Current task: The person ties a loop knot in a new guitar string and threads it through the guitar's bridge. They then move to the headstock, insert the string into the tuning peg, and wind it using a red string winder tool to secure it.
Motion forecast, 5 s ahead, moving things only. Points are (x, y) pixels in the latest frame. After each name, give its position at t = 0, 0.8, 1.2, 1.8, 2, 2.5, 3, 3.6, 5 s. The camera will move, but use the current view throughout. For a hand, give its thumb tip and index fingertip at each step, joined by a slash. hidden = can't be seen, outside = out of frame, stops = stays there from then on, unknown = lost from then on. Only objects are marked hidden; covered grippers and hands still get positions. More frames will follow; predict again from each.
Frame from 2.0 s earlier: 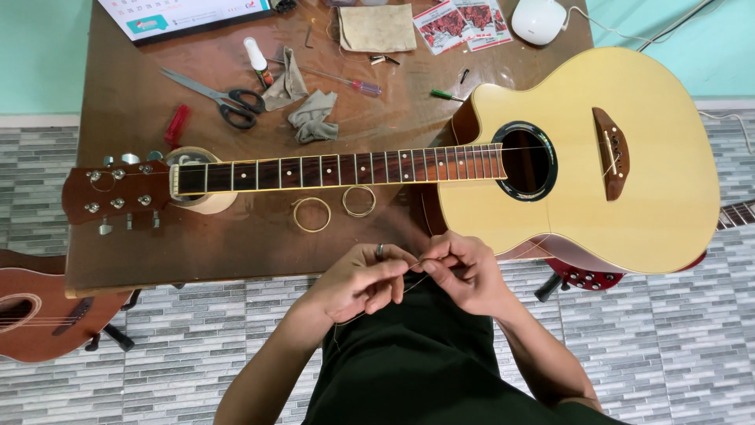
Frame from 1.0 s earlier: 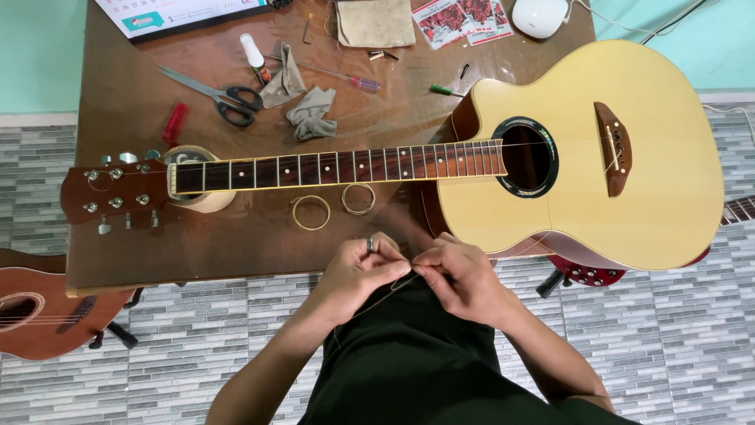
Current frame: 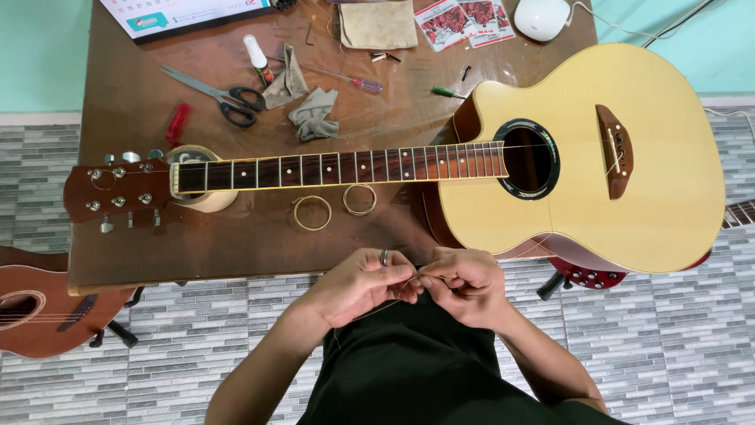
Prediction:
thin coiled guitar string: (415, 279) (414, 276) (415, 287) (411, 271) (411, 275) (417, 280) (412, 270) stops
left hand: (409, 269)/(418, 280) (402, 262)/(411, 256) (409, 271)/(414, 270) (404, 257)/(409, 254) (401, 256)/(408, 252) (414, 264)/(416, 266) (411, 280)/(408, 279) (408, 260)/(405, 262) (394, 258)/(401, 256)
right hand: (418, 278)/(419, 283) (418, 254)/(424, 262) (421, 263)/(422, 263) (417, 265)/(415, 263) (414, 265)/(412, 261) (423, 260)/(423, 256) (423, 273)/(414, 278) (418, 263)/(416, 262) (422, 263)/(421, 265)

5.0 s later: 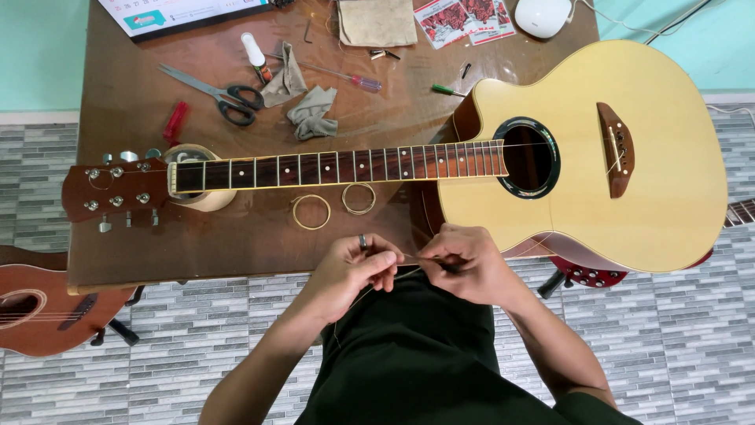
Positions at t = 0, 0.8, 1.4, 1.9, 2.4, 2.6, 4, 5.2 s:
thin coiled guitar string: (410, 267) (410, 268) (416, 256) (418, 278) (423, 269) (414, 226) (338, 192) (340, 200)
left hand: (394, 258)/(400, 256) (405, 252)/(411, 256) (412, 263)/(411, 259) (409, 268)/(412, 273) (404, 260)/(406, 248) (392, 241)/(393, 230) (318, 210)/(330, 214) (301, 208)/(318, 238)
right hand: (422, 263)/(420, 265) (427, 263)/(418, 259) (424, 274)/(422, 267) (426, 264)/(441, 269) (418, 247)/(414, 236) (434, 226)/(422, 235) (369, 277)/(359, 260) (394, 217)/(388, 218)

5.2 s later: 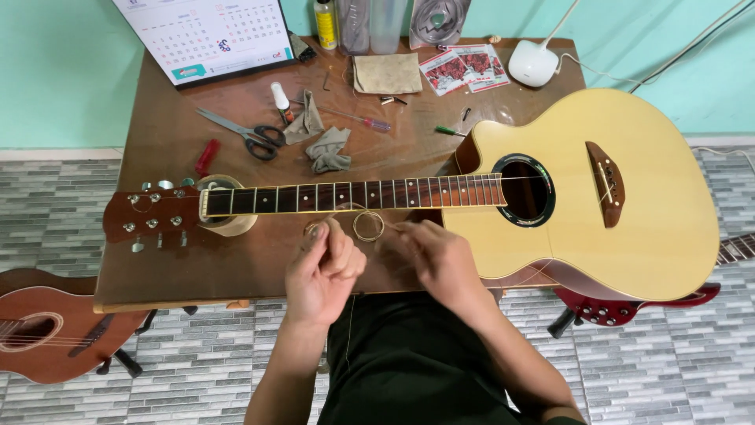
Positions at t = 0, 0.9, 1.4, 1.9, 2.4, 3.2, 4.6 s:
thin coiled guitar string: (354, 220) (400, 252) (398, 255) (390, 255) (391, 251) (396, 247) (390, 238)
left hand: (320, 225)/(334, 253) (372, 231)/(362, 257) (387, 233)/(406, 250) (386, 226)/(387, 247) (386, 225)/(384, 250) (383, 225)/(379, 245) (367, 219)/(380, 244)
right hand: (402, 237)/(396, 238) (413, 239)/(402, 245) (414, 230)/(407, 258) (417, 234)/(417, 236) (437, 213)/(434, 217) (419, 247)/(406, 240) (410, 261)/(412, 242)

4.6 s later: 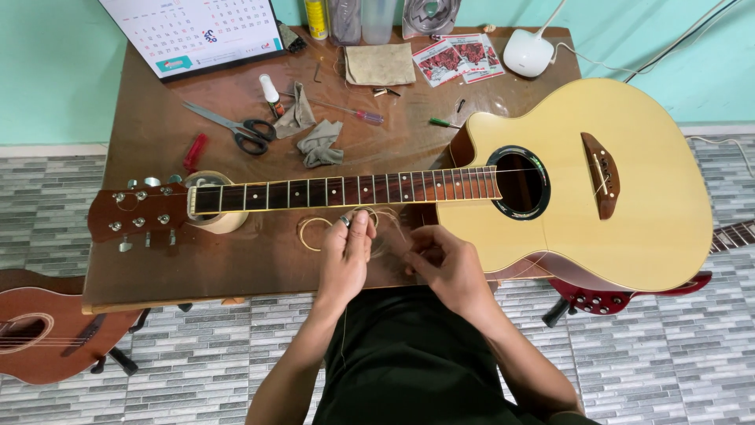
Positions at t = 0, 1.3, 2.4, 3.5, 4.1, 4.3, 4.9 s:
thin coiled guitar string: (385, 234) (392, 240) (394, 236) (406, 243) (401, 255) (402, 254) (405, 249)
left hand: (361, 215)/(375, 241) (368, 218)/(380, 247) (371, 225)/(388, 248) (390, 234)/(398, 228) (382, 231)/(398, 242) (381, 231)/(397, 246) (372, 235)/(392, 241)
right hand: (405, 257)/(407, 237) (404, 250)/(397, 241) (416, 258)/(410, 255) (432, 231)/(427, 224) (418, 260)/(414, 261) (430, 242)/(419, 250) (419, 249)/(424, 236)

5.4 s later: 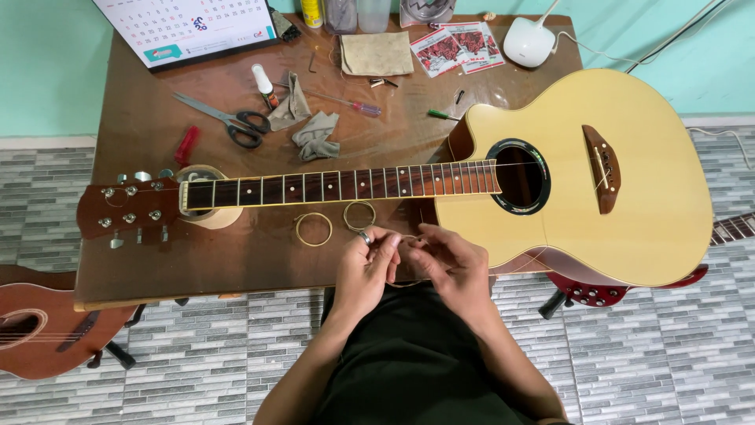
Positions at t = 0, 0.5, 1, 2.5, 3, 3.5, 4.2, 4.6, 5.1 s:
thin coiled guitar string: (403, 257) (411, 262) (415, 260) (370, 218) (363, 213) (356, 207) stops
long bronze guitar string: (543, 251) (543, 251) (543, 251) (543, 251) (543, 251) (543, 251) (511, 222) (388, 222) (340, 223)
left hand: (395, 237)/(404, 241) (402, 244)/(412, 249) (409, 250)/(414, 248) unknown
right hand: (411, 252)/(419, 228) (426, 236)/(414, 247) (434, 239)/(422, 237) (359, 223)/(360, 218) (361, 219)/(361, 214) (426, 290)/(433, 293) (399, 288)/(394, 298) (462, 233)/(486, 204) (350, 225)/(350, 222)

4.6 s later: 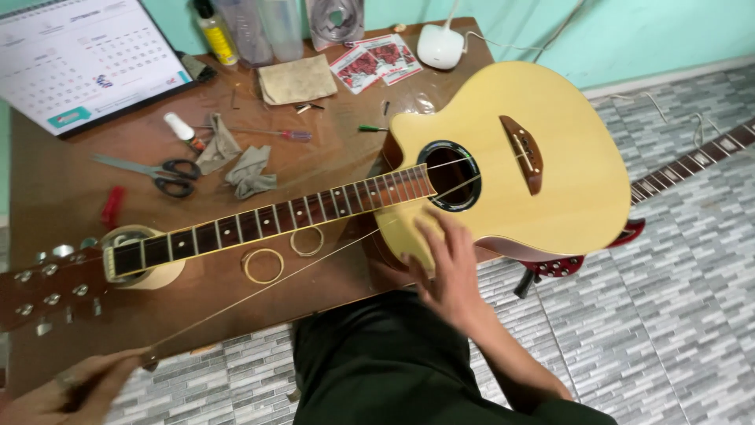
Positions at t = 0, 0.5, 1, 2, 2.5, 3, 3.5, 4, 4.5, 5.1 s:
long bronze guitar string: (342, 248) (292, 259) (277, 210) (273, 208) (269, 211) (340, 242) (351, 255) (351, 246) (349, 242) (350, 250)
left hand: (137, 363)/(147, 350) outside (2, 295)/(9, 293) (11, 290)/(9, 288) outside (71, 388)/(49, 390) outside outside outside/(100, 415) (121, 413)/(81, 417)
right hand: (403, 252)/(418, 220) (291, 267)/(291, 264) (264, 222)/(251, 223) (255, 220)/(246, 222) (247, 226)/(238, 226) (88, 368)/(69, 346) (103, 416)/(117, 395) (142, 400)/(164, 380) (146, 395)/(166, 383) (186, 363)/(202, 353)

